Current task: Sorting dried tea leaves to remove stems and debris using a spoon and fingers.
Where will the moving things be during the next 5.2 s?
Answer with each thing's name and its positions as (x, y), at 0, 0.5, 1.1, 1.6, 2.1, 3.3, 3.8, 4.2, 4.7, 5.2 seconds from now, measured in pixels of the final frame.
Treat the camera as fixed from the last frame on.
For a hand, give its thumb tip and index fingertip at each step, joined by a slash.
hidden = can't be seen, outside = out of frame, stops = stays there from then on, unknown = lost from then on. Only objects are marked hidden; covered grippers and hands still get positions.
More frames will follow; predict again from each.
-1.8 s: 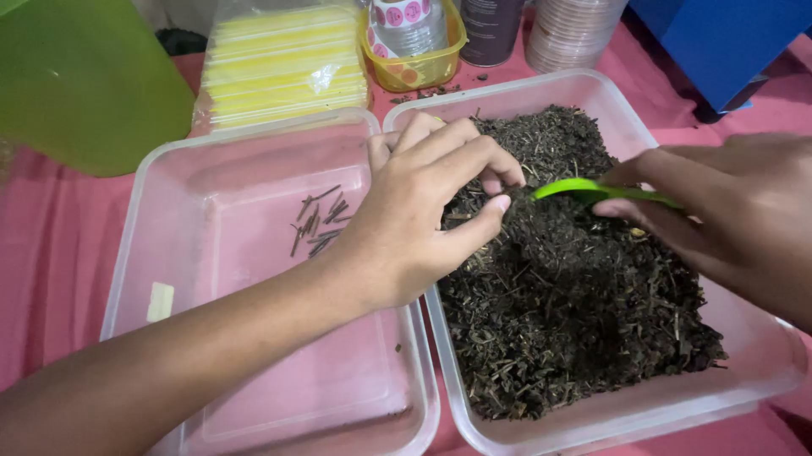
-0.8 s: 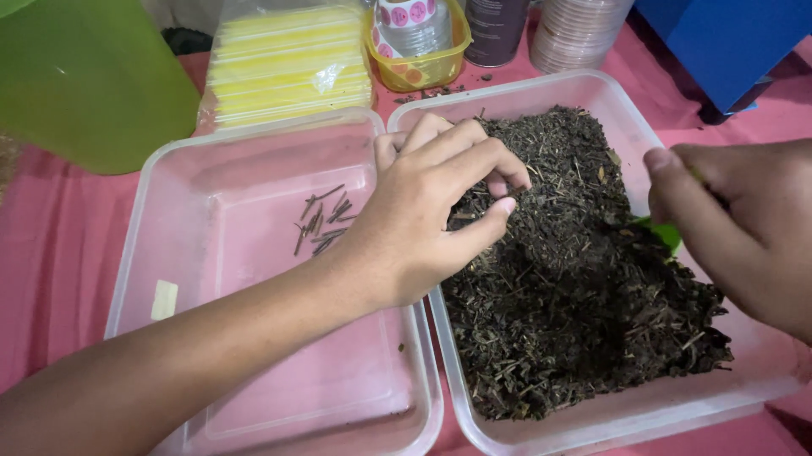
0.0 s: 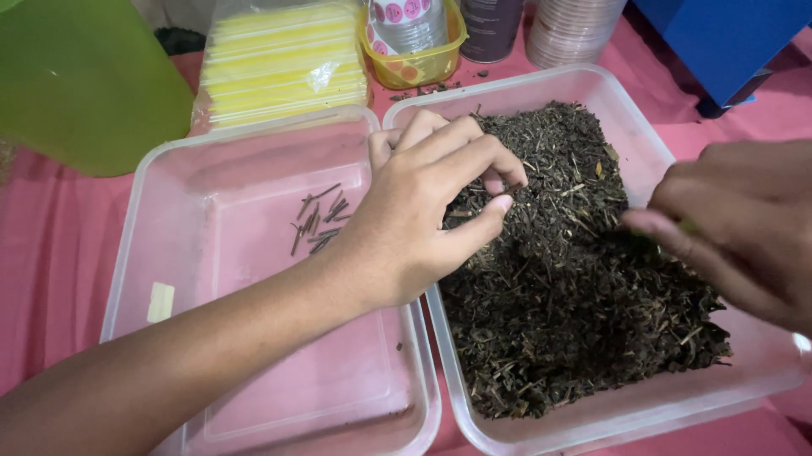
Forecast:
green plastic spoon: (660, 233) (663, 262) (648, 253) (643, 253) (643, 244) (676, 232) (602, 230) (649, 138) (599, 102) (599, 120)
left hand: (508, 204)/(519, 195) (510, 205)/(517, 196) (508, 207)/(519, 196) (507, 205)/(515, 196) (508, 204)/(512, 196) (508, 202)/(512, 189) (512, 206)/(539, 190) (518, 202)/(519, 190) (517, 192)/(541, 179) (518, 199)/(538, 194)
right hand: (635, 230)/(682, 240) (602, 193)/(658, 261) (604, 182)/(613, 247) (633, 212)/(602, 234) (637, 159)/(639, 226) (704, 94)/(677, 144) (676, 142)/(627, 190) (763, 150)/(753, 81) (651, 122)/(616, 109) (657, 112)/(619, 93)

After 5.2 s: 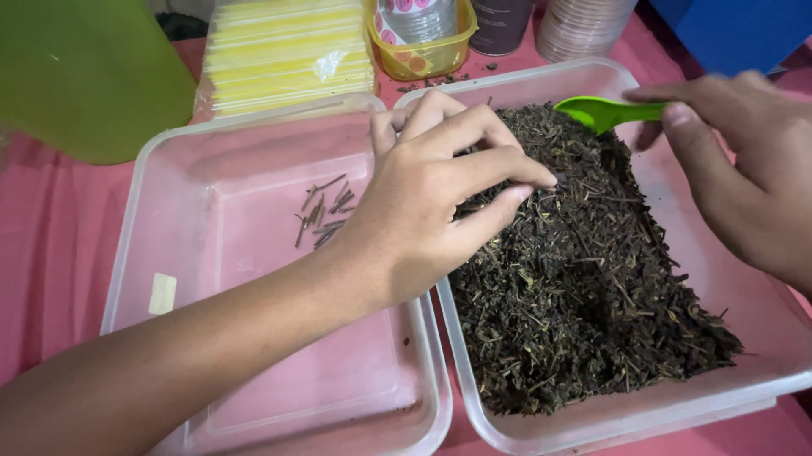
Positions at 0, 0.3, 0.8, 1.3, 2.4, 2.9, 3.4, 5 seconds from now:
short brown tea stem: hidden hidden (558, 213) (560, 231) (561, 229) (577, 232) hidden hidden
left hand: (529, 194)/(550, 189) (540, 199)/(551, 179) (547, 212)/(555, 201) (554, 232)/(558, 219) (556, 233)/(545, 217) (569, 250)/(561, 213) (528, 199)/(527, 166) (572, 203)/(556, 193)
right hand: (671, 107)/(632, 86) (593, 207)/(593, 163) (571, 230)/(575, 216) (567, 251)/(570, 235) (581, 257)/(583, 229) (601, 259)/(594, 229) (582, 226)/(569, 201) (613, 152)/(617, 152)

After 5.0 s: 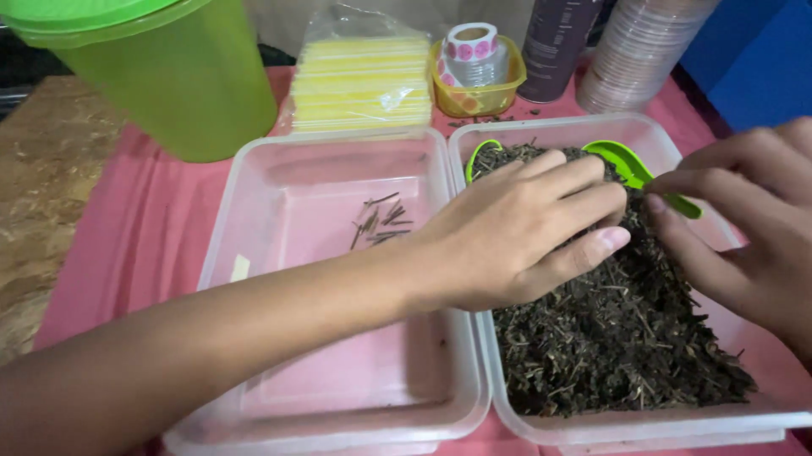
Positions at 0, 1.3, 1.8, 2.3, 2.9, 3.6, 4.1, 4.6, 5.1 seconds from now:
left hand: (607, 244)/(591, 233) (543, 231)/(563, 209) (577, 260)/(578, 232) (584, 248)/(580, 237) (586, 250)/(591, 235) (608, 242)/(613, 239) (599, 242)/(608, 233) (609, 257)/(607, 238) (597, 252)/(592, 242)
right hand: (645, 202)/(649, 202) (622, 276)/(618, 266) (680, 232)/(650, 251) (691, 231)/(690, 241) (658, 246)/(670, 245) (646, 248)/(643, 249) (638, 256)/(641, 237) stops

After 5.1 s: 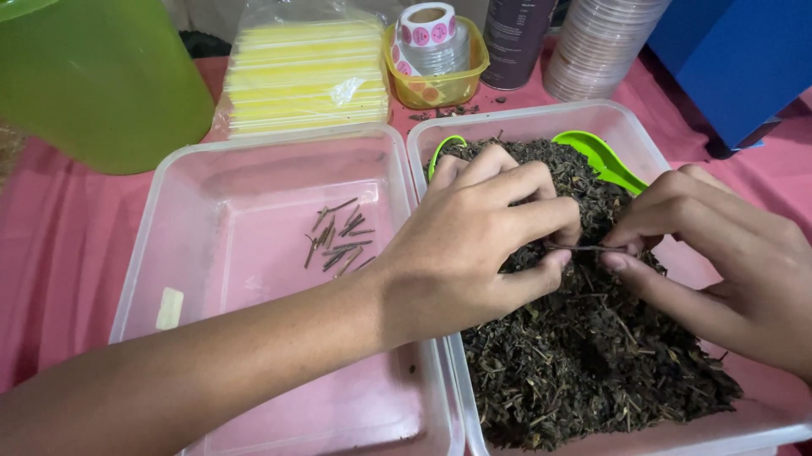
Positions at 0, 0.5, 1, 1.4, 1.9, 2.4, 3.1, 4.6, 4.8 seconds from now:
thin dark tea stem: (584, 248) (599, 262) (596, 248) (597, 250) (597, 252) (598, 254) (581, 239) stops
left hand: (566, 259)/(560, 246) (579, 263)/(588, 253) (582, 265)/(591, 238) (589, 269)/(606, 257) (586, 264)/(594, 261) (571, 255)/(570, 247) (551, 245)/(556, 239) (542, 244)/(552, 237) (540, 246)/(550, 237)
right hand: (610, 263)/(610, 243) (617, 280)/(592, 265) (620, 269)/(599, 249) (626, 269)/(599, 263) (616, 270)/(601, 262) (602, 296)/(609, 249) (619, 262)/(598, 240) (611, 262)/(610, 231) (610, 262)/(608, 230)

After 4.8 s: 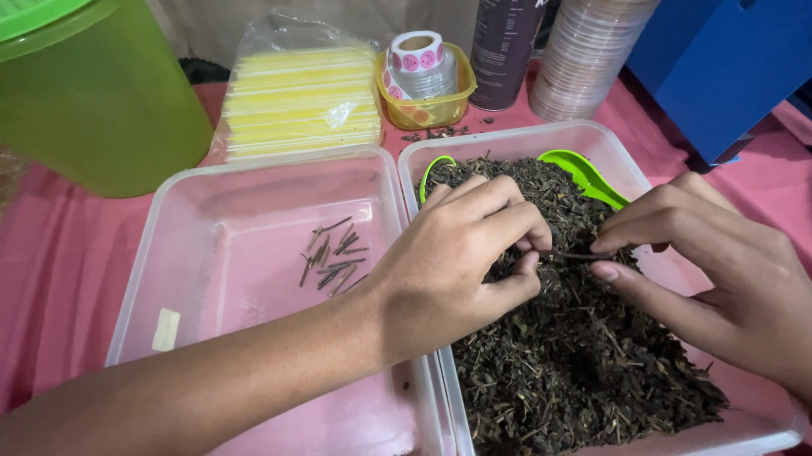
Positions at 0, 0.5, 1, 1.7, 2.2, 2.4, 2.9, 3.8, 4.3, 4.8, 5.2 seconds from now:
left hand: (529, 263)/(537, 254) (535, 254)/(540, 250) (541, 264)/(541, 256) (546, 266)/(548, 248) (555, 271)/(541, 262) (559, 278)/(542, 265) (559, 282)/(552, 266) (550, 273)/(550, 262) (556, 273)/(543, 263) (564, 285)/(546, 264) (564, 276)/(549, 264)
right hand: (597, 277)/(593, 246) (601, 271)/(598, 248) (608, 262)/(605, 245) (609, 263)/(598, 243) (604, 267)/(592, 244) (603, 269)/(596, 244) (605, 269)/(599, 251) (599, 279)/(601, 268) (591, 290)/(595, 266) (597, 284)/(593, 264) (591, 292)/(589, 264)

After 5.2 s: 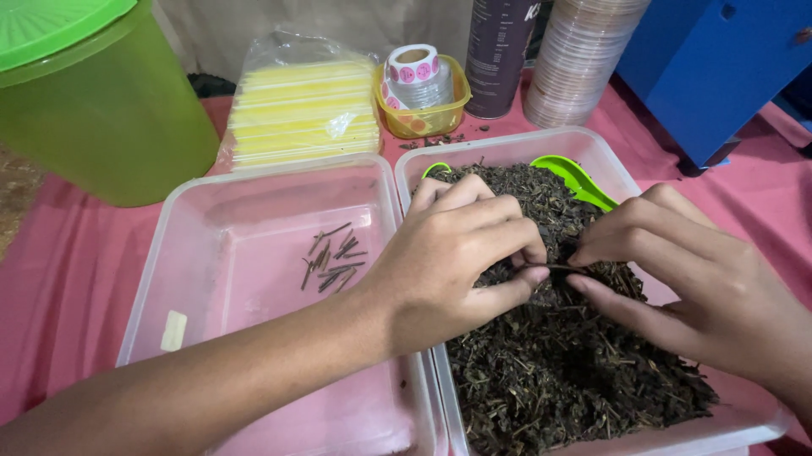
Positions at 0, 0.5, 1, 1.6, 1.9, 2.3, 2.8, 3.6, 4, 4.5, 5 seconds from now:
thin dark tea stem: (558, 266) (555, 261) (560, 273) (557, 265) (555, 259) (559, 263) (564, 268) (563, 265) (569, 257) (595, 259) (559, 273)
left hand: (548, 277)/(533, 265) (549, 266)/(535, 259) (556, 276)/(542, 264) (551, 265)/(538, 261) (547, 267)/(534, 260) (537, 264)/(534, 260) (546, 274)/(549, 263) (548, 277)/(541, 265) (554, 290)/(560, 257) (551, 293)/(583, 252) (550, 277)/(551, 269)
right hand: (575, 293)/(573, 265) (580, 286)/(572, 269) (574, 303)/(570, 280) (578, 288)/(568, 270) (580, 282)/(577, 263) (577, 294)/(578, 268) (582, 287)/(572, 267) (579, 279)/(576, 266) (583, 264)/(578, 253) (585, 263)/(574, 241) (576, 291)/(577, 267)

